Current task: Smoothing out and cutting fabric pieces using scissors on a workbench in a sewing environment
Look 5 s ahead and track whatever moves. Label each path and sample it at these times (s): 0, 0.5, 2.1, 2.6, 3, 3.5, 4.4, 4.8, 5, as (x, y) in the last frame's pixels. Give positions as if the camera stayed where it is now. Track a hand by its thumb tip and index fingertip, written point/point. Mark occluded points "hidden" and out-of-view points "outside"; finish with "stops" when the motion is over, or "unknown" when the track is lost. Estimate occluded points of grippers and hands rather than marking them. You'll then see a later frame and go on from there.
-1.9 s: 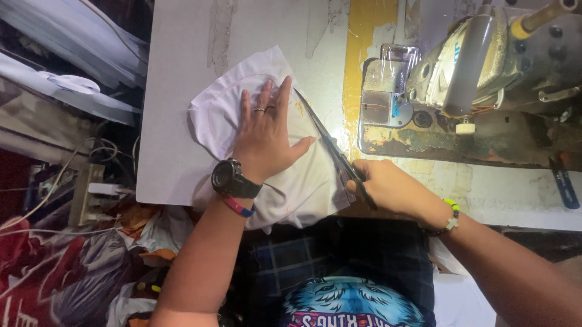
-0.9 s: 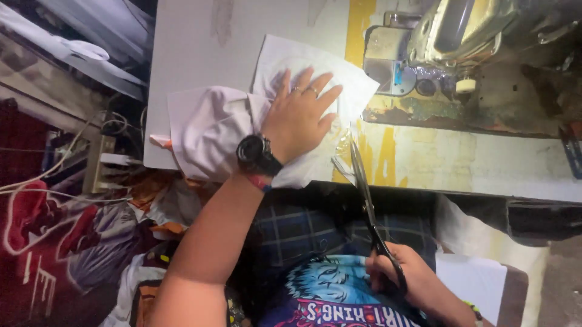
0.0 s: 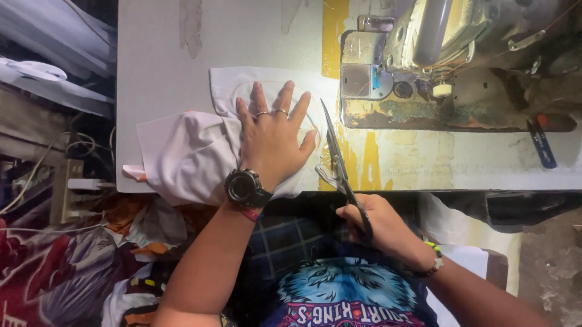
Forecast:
large black tailor scissors: (343, 174) (353, 146) hidden (373, 231) (358, 227) (347, 205) (344, 156) (361, 151) (384, 173)
white garment with orange trim: (236, 141) (234, 141) (223, 117) (221, 129) (209, 133) (207, 131) (210, 135) (209, 140) (222, 135)
left hand: (309, 133)/(307, 93) (310, 134)/(301, 93) (314, 142)/(316, 110) (321, 170)/(308, 122) (316, 177)/(295, 117) (316, 176)/(291, 115) (316, 178)/(274, 110) (310, 161)/(275, 113) (309, 163)/(290, 112)
right hand: (339, 211)/(343, 225) (364, 185)/(379, 198) unknown

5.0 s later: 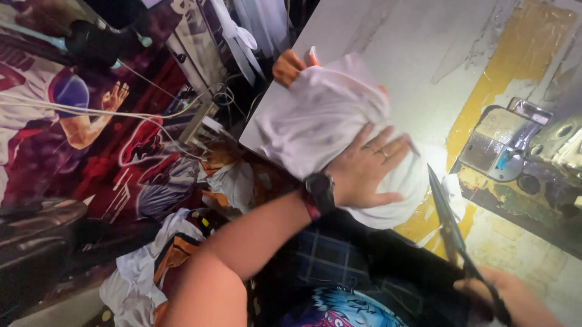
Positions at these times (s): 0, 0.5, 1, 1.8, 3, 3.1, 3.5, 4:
large black tailor scissors: (461, 247) (430, 282) (423, 287) (414, 268) outside outside (534, 324) (527, 307)
white garment with orange trim: (336, 136) (367, 139) (342, 130) (328, 126) stops
white fabric scraps: (454, 198) (454, 198) (454, 198) (454, 198) (429, 238) (421, 236) hidden hidden
left hand: (401, 197)/(408, 145) (368, 92)/(369, 81) (405, 159)/(404, 139) (393, 198)/(396, 151) (427, 260)/(435, 239) (431, 254)/(432, 235) (434, 258)/(427, 214) (450, 267)/(436, 213)
right hand: (455, 285)/(465, 295) (413, 318)/outside (410, 324)/outside (408, 314)/outside outside outside outside outside

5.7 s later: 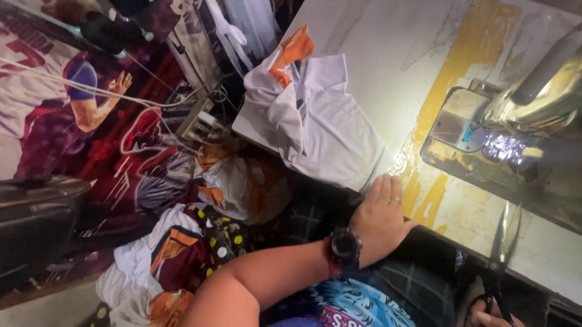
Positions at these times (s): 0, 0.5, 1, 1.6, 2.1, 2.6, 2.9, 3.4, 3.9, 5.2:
large black tailor scissors: hidden hidden (495, 269) (492, 271) (490, 273) (462, 282) (447, 288) (459, 283) (470, 279) (477, 271)
left hand: (417, 222)/(398, 181) (424, 228)/(415, 181) (429, 235)/(423, 184) (414, 249)/(408, 203) (413, 237)/(417, 193) (418, 213)/(428, 191) (427, 211)/(442, 193) (430, 210)/(444, 197) (415, 224)/(410, 182) (425, 236)/(416, 183)

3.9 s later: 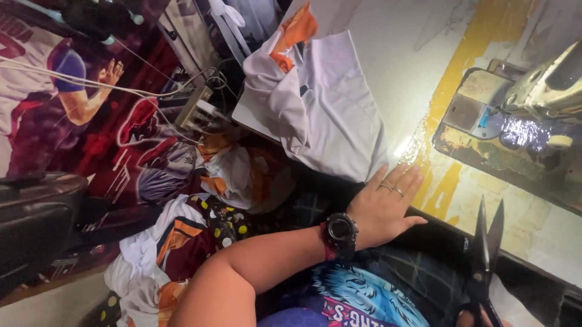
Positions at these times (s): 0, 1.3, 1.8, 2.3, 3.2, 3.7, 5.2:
large black tailor scissors: (482, 274) (490, 266) (490, 268) (491, 269) (449, 263) (402, 244) (399, 201)
left hand: (426, 218)/(422, 174) (436, 230)/(428, 175) (433, 221)/(421, 170) (428, 227)/(415, 174) (382, 168)/(391, 156) (371, 164)/(380, 125) (372, 163)/(378, 116)

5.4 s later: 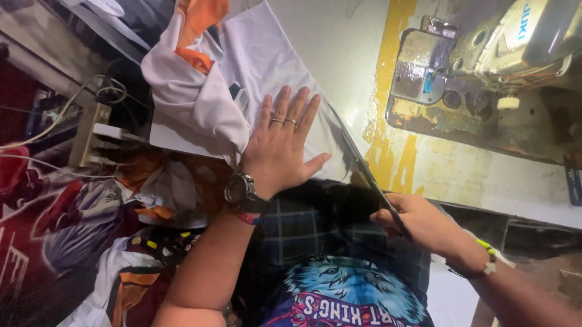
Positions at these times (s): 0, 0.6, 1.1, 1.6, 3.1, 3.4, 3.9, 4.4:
large black tailor scissors: (368, 175) (370, 151) (393, 195) (382, 228) (362, 172) (359, 168) (350, 153) (338, 130)
white garment with orange trim: (244, 95) (246, 97) (267, 101) (272, 104) (265, 105) stops
left hand: (331, 156)/(317, 97) (330, 158)/(309, 93) (332, 127)/(322, 83) (324, 135)/(301, 85) (291, 103)/(268, 55) (290, 103)/(271, 54) (292, 102)/(272, 50) (290, 102)/(271, 48)
right hand: (372, 215)/(382, 226) (388, 186)/(404, 194) (405, 234)/(407, 242) (388, 275)/(403, 279) (372, 214)/(382, 222) (367, 206)/(388, 219) (360, 192)/(382, 203) (348, 165)/(361, 183)

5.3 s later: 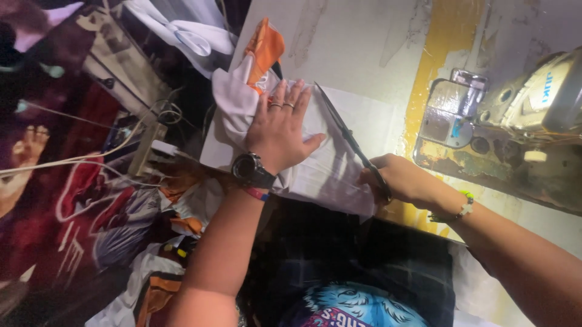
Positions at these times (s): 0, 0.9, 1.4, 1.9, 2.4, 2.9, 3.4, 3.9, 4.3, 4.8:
large black tailor scissors: (353, 145) (525, 287) outside (566, 214) outside outside outside stops
left hand: (322, 138)/(308, 89) (401, 237)/(404, 228) (423, 167)/(438, 145) (426, 180)/(421, 150) (449, 217)/(448, 173) (421, 234)/(410, 184) (427, 222)/(406, 174) (427, 225)/(402, 177) (429, 215)/(406, 170) (428, 216)/(405, 170)
right hand: (355, 173)/(362, 190) (484, 303)/outside (539, 247)/(539, 276) (574, 215)/(549, 209) (557, 231)/(569, 238) (571, 217)/outside (428, 203)/(440, 173) (434, 203)/(440, 177) stops

